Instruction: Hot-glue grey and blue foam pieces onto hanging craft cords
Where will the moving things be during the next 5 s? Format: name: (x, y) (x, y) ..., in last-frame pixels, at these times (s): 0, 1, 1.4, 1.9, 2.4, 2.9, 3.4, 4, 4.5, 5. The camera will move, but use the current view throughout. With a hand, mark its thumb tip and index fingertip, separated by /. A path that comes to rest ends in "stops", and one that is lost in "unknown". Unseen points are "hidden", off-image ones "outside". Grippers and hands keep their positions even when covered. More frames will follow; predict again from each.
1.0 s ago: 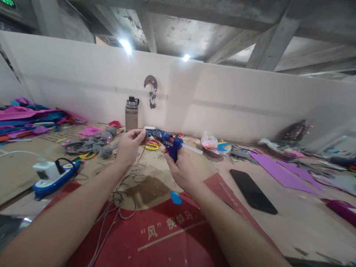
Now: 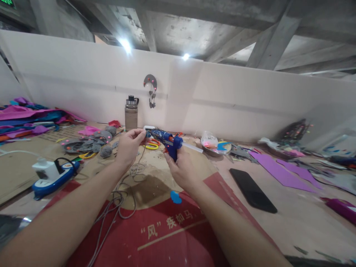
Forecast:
blue hot glue gun: (169, 141) (179, 140) (181, 156) (196, 165) stops
small blue foam piece: (147, 133) (147, 134) (156, 139) (162, 147) (164, 147) (164, 148) (165, 149) (163, 149) (163, 149) (165, 150)
grey craft cord: (140, 159) (138, 159) (149, 162) (165, 173) (169, 178) stops
left hand: (147, 131)/(147, 133) (146, 132)/(147, 132) (154, 142)/(157, 141) (160, 146)/(162, 146) (163, 145)/(162, 147) (163, 147)/(162, 148) (164, 148)/(165, 146) (162, 148)/(162, 149) (163, 147)/(162, 150) (166, 148)/(166, 151)
right hand: (167, 152)/(166, 146) (176, 149)/(177, 147) (186, 154)/(190, 156) (163, 149)/(169, 146) (168, 146)/(168, 149) (168, 146)/(169, 150) (169, 147)/(169, 150) stops

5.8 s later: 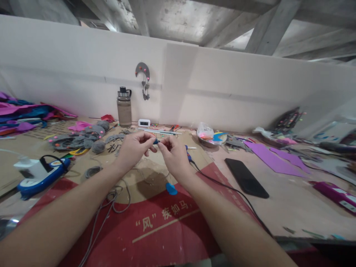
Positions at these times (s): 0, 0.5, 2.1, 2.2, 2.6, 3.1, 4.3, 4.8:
blue hot glue gun: (189, 156) (189, 156) hidden hidden (164, 129) (161, 131) stops
small blue foam piece: (156, 142) (154, 136) (141, 128) stops
grey craft cord: (165, 174) (152, 155) (147, 158) (145, 156) stops
left hand: (157, 139)/(157, 141) (152, 133)/(152, 136) (141, 127)/(141, 128) (139, 126)/(139, 126) (139, 126)/(138, 126) (141, 127)/(139, 128) stops
right hand: (160, 143)/(161, 146) (156, 146)/(152, 150) unknown

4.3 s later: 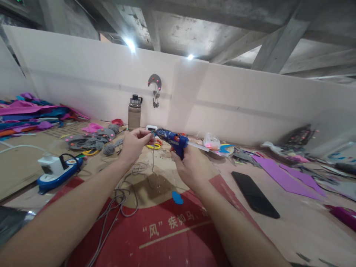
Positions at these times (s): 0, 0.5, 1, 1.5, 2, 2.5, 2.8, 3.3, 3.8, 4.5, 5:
blue hot glue gun: (175, 140) (174, 140) (174, 140) (174, 140) (181, 138) (183, 156) (199, 167) stops
small blue foam piece: (153, 134) (153, 134) (153, 134) (154, 134) (154, 133) (160, 140) (164, 142) (168, 145) stops
grey craft cord: (153, 161) (153, 160) (150, 160) (152, 160) (151, 160) (155, 165) (158, 167) (172, 174) stops
left hand: (154, 133)/(152, 134) (155, 133)/(152, 134) (154, 133)/(151, 134) (154, 133)/(152, 134) (153, 133)/(151, 134) (158, 141)/(159, 140) (161, 144)/(161, 142) (168, 146)/(167, 145) (168, 145)/(167, 146) stops
right hand: (175, 151)/(173, 147) (174, 151)/(173, 148) (175, 151)/(173, 146) (175, 151)/(173, 146) (179, 148)/(180, 143) (186, 151)/(190, 152) (163, 148)/(169, 144) (172, 144)/(172, 147) (173, 145)/(172, 146) (172, 146)/(172, 147) (171, 146)/(169, 146)

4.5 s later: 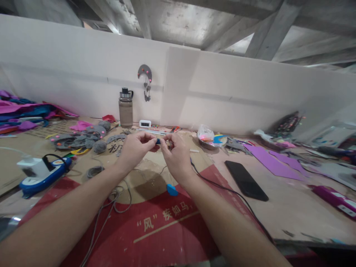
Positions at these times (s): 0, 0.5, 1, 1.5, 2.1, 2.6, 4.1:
small blue foam piece: (158, 141) (158, 142) (161, 143) (159, 144) (158, 142) (159, 143) (166, 145)
left hand: (158, 140)/(158, 141) (159, 140)/(158, 142) (156, 139)/(157, 138) (156, 144)/(158, 145) (155, 142)/(156, 143) (157, 143)/(157, 144) (151, 135)/(150, 141)
right hand: (163, 140)/(163, 141) (162, 140)/(160, 140) (165, 141)/(164, 142) (162, 143)/(161, 142) (162, 143)/(163, 146) (163, 142)/(164, 146) (168, 143)/(171, 144)

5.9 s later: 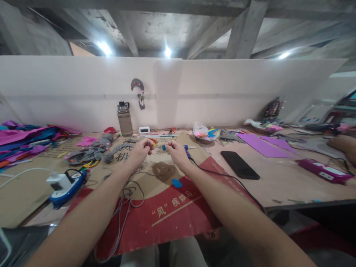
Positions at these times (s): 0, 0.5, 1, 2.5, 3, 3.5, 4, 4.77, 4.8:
left hand: (150, 147)/(152, 147) (154, 148)/(155, 149) (149, 146)/(150, 153) (154, 143)/(153, 150) (152, 143)/(154, 147) (158, 146)/(160, 146) (157, 150)/(158, 151) (158, 147)/(158, 148) (158, 147)/(158, 147)
right hand: (166, 146)/(166, 148) (165, 146)/(166, 149) (163, 148)/(164, 151) (164, 143)/(165, 146) (162, 146)/(163, 148) (162, 146)/(163, 148) (160, 149)/(160, 151) (161, 146)/(162, 148) (161, 146)/(162, 148)

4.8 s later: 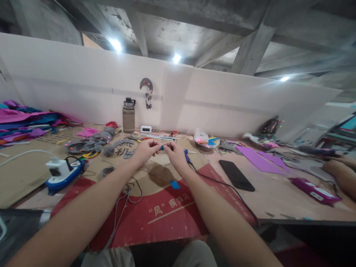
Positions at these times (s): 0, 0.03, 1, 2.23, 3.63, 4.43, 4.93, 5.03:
blue hot glue gun: (186, 156) (186, 156) (186, 156) (179, 151) (166, 136) stops
small blue foam piece: (162, 148) (162, 148) (159, 144) (156, 137) (148, 131) stops
grey craft cord: (152, 174) (152, 174) (154, 172) (155, 161) (153, 154) stops
left hand: (162, 146)/(161, 147) (162, 146)/(161, 146) (159, 142)/(158, 144) (155, 136)/(154, 138) (146, 132)/(147, 131) stops
right hand: (165, 146)/(165, 148) (165, 146)/(165, 148) (163, 148)/(162, 149) (181, 155)/(181, 156) (169, 147)/(168, 143) stops

